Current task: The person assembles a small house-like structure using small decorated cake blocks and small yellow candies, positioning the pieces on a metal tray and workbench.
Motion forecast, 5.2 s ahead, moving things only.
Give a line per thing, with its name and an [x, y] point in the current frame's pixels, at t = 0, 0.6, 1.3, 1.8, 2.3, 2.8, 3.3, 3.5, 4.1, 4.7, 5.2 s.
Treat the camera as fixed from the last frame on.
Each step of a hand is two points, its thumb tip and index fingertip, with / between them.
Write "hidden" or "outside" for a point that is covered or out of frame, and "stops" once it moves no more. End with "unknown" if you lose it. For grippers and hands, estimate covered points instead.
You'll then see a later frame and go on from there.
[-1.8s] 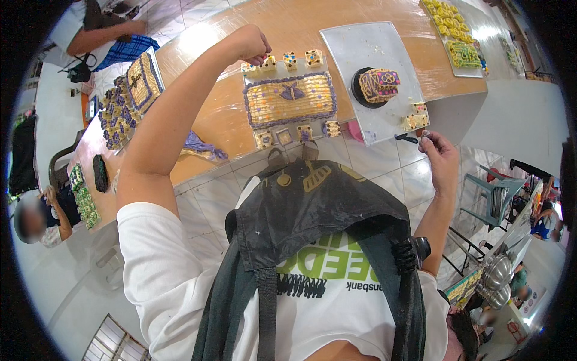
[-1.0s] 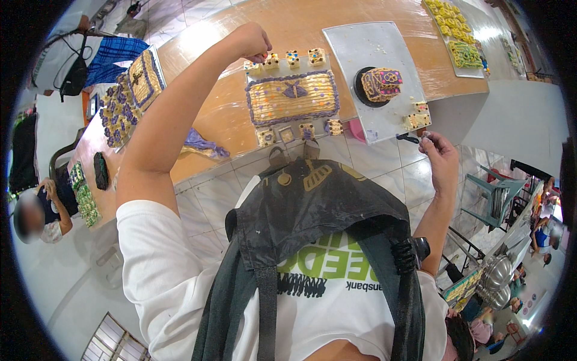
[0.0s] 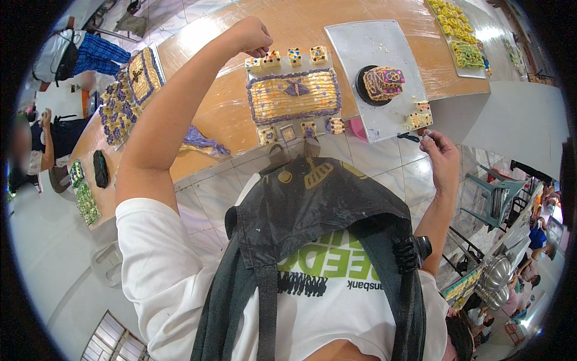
handful of small colorful candies: hidden hidden hidden hidden hidden [251, 107] [272, 139] [291, 135] [324, 128] [324, 130] [326, 117]
left hand: [269, 41]/[267, 45] [239, 43]/[244, 47] [248, 49]/[252, 48] [252, 49]/[252, 49] [251, 38]/[254, 38] [239, 81]/[275, 81] [245, 110]/[286, 105] [275, 118]/[296, 110] [305, 98]/[341, 97] [305, 100]/[340, 98] [308, 102]/[327, 99]
right hand: [426, 138]/[426, 133] [425, 136]/[425, 132] [424, 137]/[423, 133] [423, 136]/[422, 131] [421, 137]/[420, 131] [378, 130]/[378, 124] [288, 138]/[288, 122] [340, 133]/[339, 118] [349, 133]/[345, 118] [336, 134]/[331, 118] [345, 120]/[340, 110]

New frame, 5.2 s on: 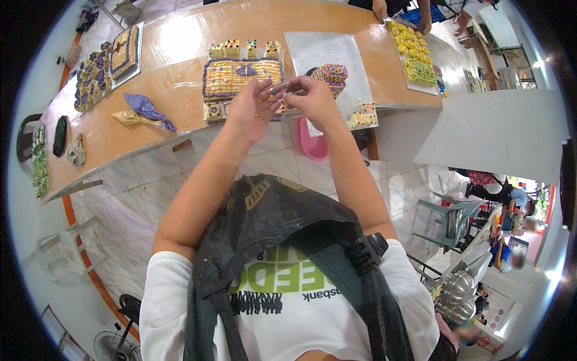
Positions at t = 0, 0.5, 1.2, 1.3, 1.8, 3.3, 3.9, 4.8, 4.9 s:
handful of small colorful candies: [269, 97] [240, 103] [227, 105] [226, 104] [224, 103] hidden hidden hidden hidden
left hand: [254, 79]/[272, 81] [237, 87]/[247, 86] [224, 89]/[235, 88] [223, 89]/[234, 87] [224, 96]/[225, 87] [224, 104]/[223, 100] [218, 102]/[217, 100] [205, 104]/[205, 97] [206, 104]/[205, 97]
right hand: [286, 99]/[283, 90] [285, 101]/[284, 95] [286, 100]/[286, 95] [287, 101]/[287, 97] [281, 100]/[284, 92] [321, 137]/[323, 133] stops

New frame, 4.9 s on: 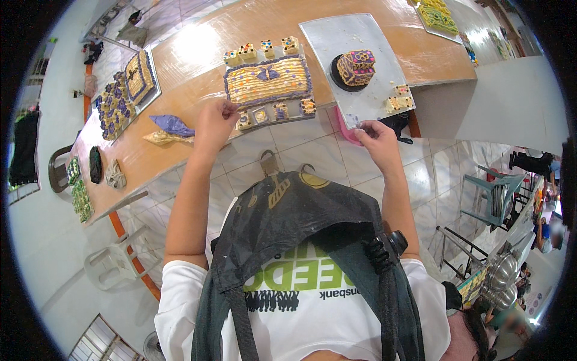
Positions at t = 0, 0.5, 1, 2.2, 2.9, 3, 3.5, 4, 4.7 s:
handful of small colorful candies: hidden hidden hidden [216, 131] [206, 122] [207, 112] [201, 109] [309, 116] [334, 130]
left hand: [234, 114]/[231, 108] [235, 110]/[235, 103] [226, 113]/[233, 96] [202, 103]/[230, 98] [189, 99]/[214, 89] [193, 93]/[218, 85] [197, 84]/[212, 76] [301, 89]/[312, 84] [332, 108]/[335, 107]
right hand: [357, 132]/[359, 129] [355, 133]/[358, 130] [353, 130]/[356, 127] [236, 123]/[234, 116] [220, 118]/[216, 107] [216, 119]/[212, 107] [260, 99]/[257, 88] [425, 89]/[423, 80] [410, 86]/[404, 79]

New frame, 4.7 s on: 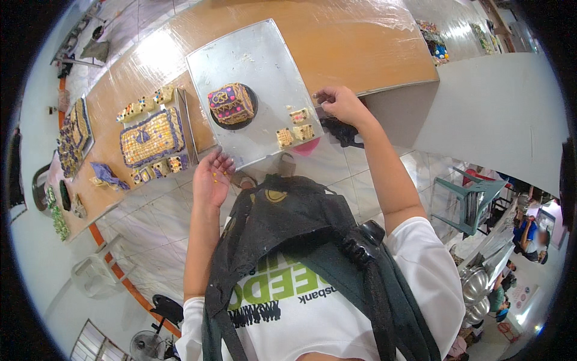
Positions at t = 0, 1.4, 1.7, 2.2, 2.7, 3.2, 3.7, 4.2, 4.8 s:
small decorated cake block: [285, 137] [285, 137] [285, 137] [277, 138] [273, 137] [274, 134] [272, 133] [268, 138] [222, 150]
left hand: [211, 154]/[220, 149] [277, 153]/[274, 141] [278, 154]/[276, 144] [276, 154]/[272, 145] [278, 152]/[267, 139] [282, 148]/[268, 134] [282, 146]/[266, 133] [276, 148]/[262, 135] [235, 158]/[228, 155]
right hand: [322, 105]/[317, 96] [290, 162]/[299, 147] [287, 161]/[296, 144] [285, 161]/[290, 144] [286, 164]/[285, 145] [289, 162]/[285, 143] [288, 161]/[284, 142] [287, 164]/[281, 146] [305, 177]/[296, 160]

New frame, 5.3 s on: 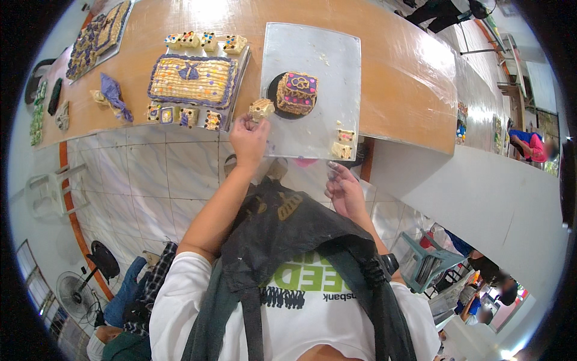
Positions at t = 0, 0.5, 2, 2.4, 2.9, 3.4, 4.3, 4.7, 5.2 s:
small decorated cake block: [261, 109] [257, 92] [267, 90] [264, 90] [263, 90] [263, 93] [268, 92] stops
left hand: [265, 120]/[253, 117] [264, 103]/[252, 101] [270, 106]/[257, 99] [269, 107]/[256, 102] [273, 100]/[258, 105] [271, 105]/[258, 104] [275, 107]/[257, 101] stops

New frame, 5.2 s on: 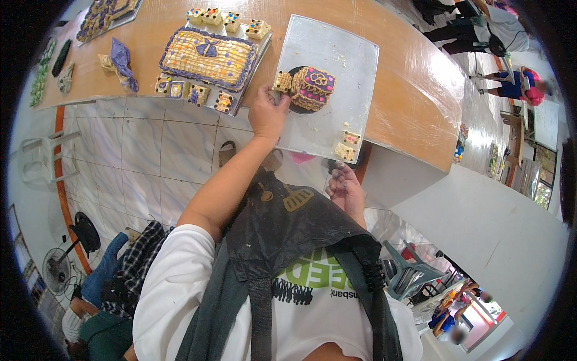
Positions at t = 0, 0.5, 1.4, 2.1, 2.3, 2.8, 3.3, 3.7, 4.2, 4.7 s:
small decorated cake block: [282, 82] [281, 81] [281, 80] [277, 79] [277, 79] [277, 81] [237, 99] [148, 92] [93, 74] [99, 62]
left hand: [287, 98]/[271, 88] [286, 98]/[270, 89] [285, 97]/[269, 89] [286, 91]/[268, 90] [285, 89]/[269, 90] [281, 88]/[278, 95] [241, 109]/[239, 118] [146, 107]/[145, 120] [89, 87]/[91, 99] [94, 74]/[96, 84]
right hand: [340, 183]/[339, 164] [340, 182]/[338, 163] [341, 184]/[340, 164] [341, 181]/[340, 162] [341, 182]/[340, 161] [339, 181]/[338, 160] [366, 127]/[367, 107] [291, 37]/[292, 31] [283, 42]/[295, 30] [285, 38]/[289, 35]

